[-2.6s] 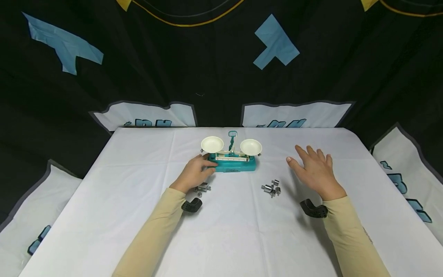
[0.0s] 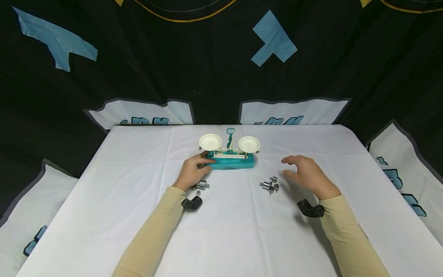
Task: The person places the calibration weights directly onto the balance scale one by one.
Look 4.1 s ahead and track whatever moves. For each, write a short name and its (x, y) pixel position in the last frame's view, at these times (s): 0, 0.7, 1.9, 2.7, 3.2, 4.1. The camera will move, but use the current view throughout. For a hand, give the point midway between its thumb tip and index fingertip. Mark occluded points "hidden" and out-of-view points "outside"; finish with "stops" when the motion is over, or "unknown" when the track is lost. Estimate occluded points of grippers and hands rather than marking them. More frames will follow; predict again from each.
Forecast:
medium steel calibration weight: (273, 179) hidden hidden hidden (273, 174) (274, 162)
right hand: (276, 166) (265, 176) (268, 179) (268, 174) (268, 170) (269, 159)

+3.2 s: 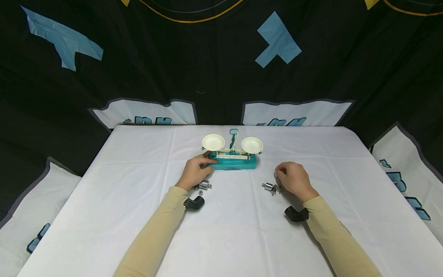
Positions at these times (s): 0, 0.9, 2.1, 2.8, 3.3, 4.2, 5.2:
medium steel calibration weight: (276, 175) (277, 163) (255, 145) (248, 144) stops
right hand: (271, 171) (271, 160) (250, 141) (243, 141) (242, 143) (271, 150) (276, 190)

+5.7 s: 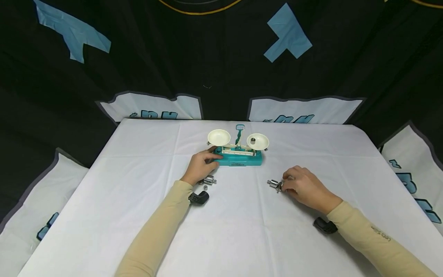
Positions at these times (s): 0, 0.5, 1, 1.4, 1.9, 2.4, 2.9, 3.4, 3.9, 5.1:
medium steel calibration weight: (284, 185) (283, 184) (285, 183) (286, 181) (286, 181) (286, 170) (284, 160) (278, 148) (265, 139) (259, 141)
right hand: (278, 189) (279, 189) (281, 183) (281, 179) (282, 178) (281, 169) (280, 159) (273, 146) (261, 137) (255, 138)

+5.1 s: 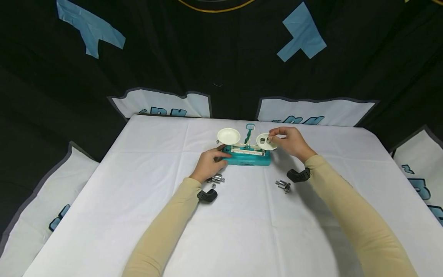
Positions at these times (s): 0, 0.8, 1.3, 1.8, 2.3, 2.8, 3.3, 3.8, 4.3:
right hand: (264, 138) (288, 149) (289, 167) (286, 177) (282, 192) (280, 191) (280, 190) (283, 188) (284, 184)

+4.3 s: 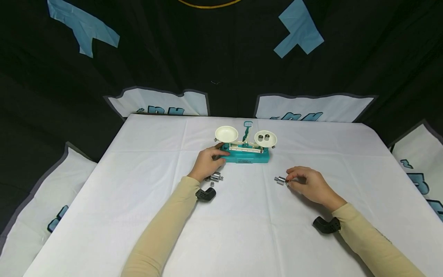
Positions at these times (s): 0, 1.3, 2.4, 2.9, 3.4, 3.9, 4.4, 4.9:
small steel calibration weight: (287, 183) (286, 183) (289, 149) (283, 137) (272, 137) (268, 137) (266, 136) (263, 135)
right hand: (282, 182) (282, 180) (286, 149) (279, 136) (269, 134) (265, 134) stops

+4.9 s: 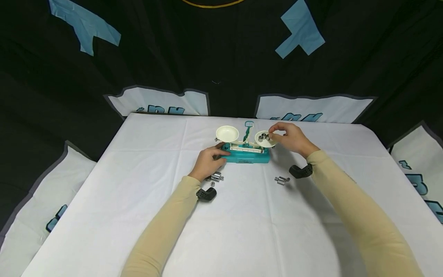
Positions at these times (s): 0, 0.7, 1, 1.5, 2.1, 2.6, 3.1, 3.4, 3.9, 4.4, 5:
right hand: (264, 134) (286, 146) (288, 154) (286, 164) (281, 179) (281, 180) (282, 180) (284, 178) (285, 178) (284, 178) (285, 172)

